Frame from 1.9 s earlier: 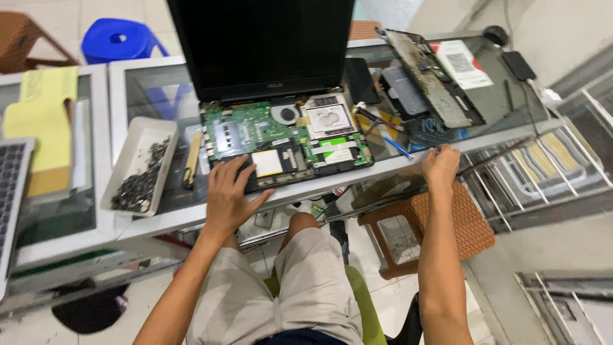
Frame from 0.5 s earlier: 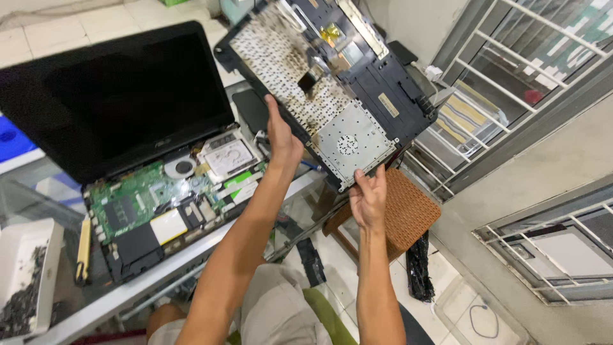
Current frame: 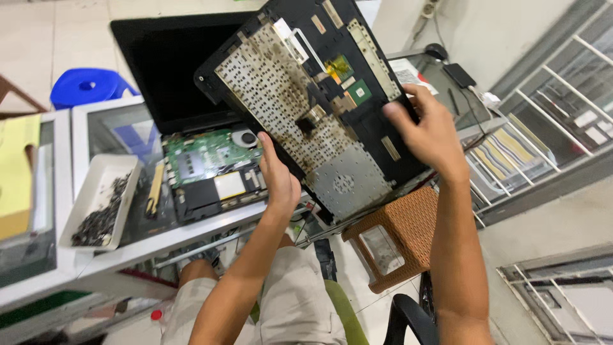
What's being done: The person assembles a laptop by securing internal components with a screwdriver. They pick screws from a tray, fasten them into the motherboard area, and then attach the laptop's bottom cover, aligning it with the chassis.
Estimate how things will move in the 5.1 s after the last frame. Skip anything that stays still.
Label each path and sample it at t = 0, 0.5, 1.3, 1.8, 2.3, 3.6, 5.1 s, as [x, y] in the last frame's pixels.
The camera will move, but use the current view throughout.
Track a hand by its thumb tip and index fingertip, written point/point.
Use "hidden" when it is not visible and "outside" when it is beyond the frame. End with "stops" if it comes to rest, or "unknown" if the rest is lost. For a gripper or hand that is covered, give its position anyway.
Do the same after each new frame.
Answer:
black laptop keyboard cover panel: [316, 110] [278, 124] [258, 125] [262, 84] [236, 87] [234, 116] [278, 129]
left hand: [263, 132]/[263, 136] [238, 164]/[234, 152] [218, 159]/[218, 143] [215, 219]/[230, 212] [215, 200]/[230, 205] [216, 203]/[223, 211] [242, 162]/[246, 156]
right hand: [387, 108]/[400, 88] [334, 118]/[351, 111] [323, 148]/[326, 132] [329, 85]/[342, 72] [263, 74]/[264, 59] [279, 112]/[275, 109] [331, 134]/[326, 129]

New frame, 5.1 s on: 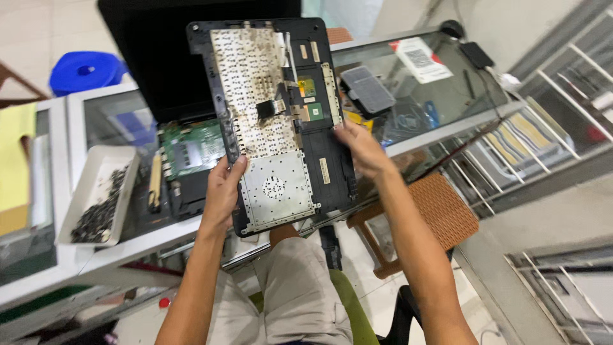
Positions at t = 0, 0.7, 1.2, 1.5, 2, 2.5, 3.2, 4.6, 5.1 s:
black laptop keyboard cover panel: [275, 123] [308, 119] [373, 92] [368, 99] [365, 94] [376, 101] stops
open ASUS laptop with exposed motherboard: [192, 123] [192, 123] [192, 123] [192, 123] [192, 123] [239, 124] [220, 129] [224, 125] [230, 129]
gray plastic screwdriver bit case: [368, 91] [382, 75] [441, 95] [417, 110] [396, 123] [284, 168] [262, 227] [249, 198] [249, 198]
left hand: [237, 158]/[242, 152] [270, 136]/[271, 131] [338, 102]/[339, 102] [357, 106]/[356, 107] [347, 112]/[338, 112] [228, 209]/[221, 202] [196, 199]/[190, 201] [156, 200]/[139, 180] [206, 191]/[200, 184]
right hand: [331, 126]/[327, 120] [373, 89]/[403, 78] [429, 114]/[464, 97] [404, 129]/[440, 108] [387, 148]/[423, 121] [291, 202]/[304, 149] [283, 259]/[268, 203] [335, 147]/[330, 137] [351, 149]/[342, 144]

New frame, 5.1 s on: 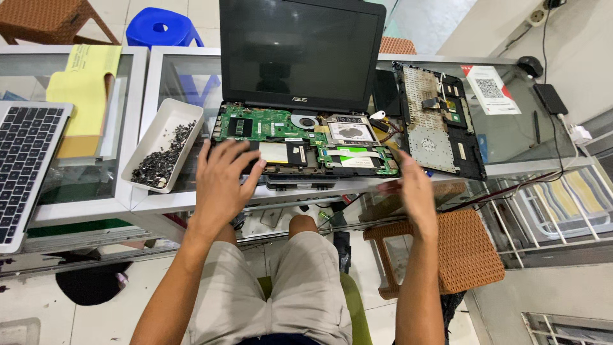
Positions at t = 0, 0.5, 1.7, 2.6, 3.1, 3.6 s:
black laptop keyboard cover panel: [439, 120] [438, 118] [505, 28] [297, 64] [304, 66] [302, 69]
left hand: [265, 164]/[260, 156] [251, 159]/[249, 156] [241, 152]/[242, 154] [215, 84]/[194, 55] [225, 79]/[224, 76] [221, 87]/[214, 84]
right hand: [412, 161]/[400, 154] [469, 140]/[488, 156] outside [354, 47]/[378, 37] [361, 53]/[382, 45] [360, 58]/[384, 54]

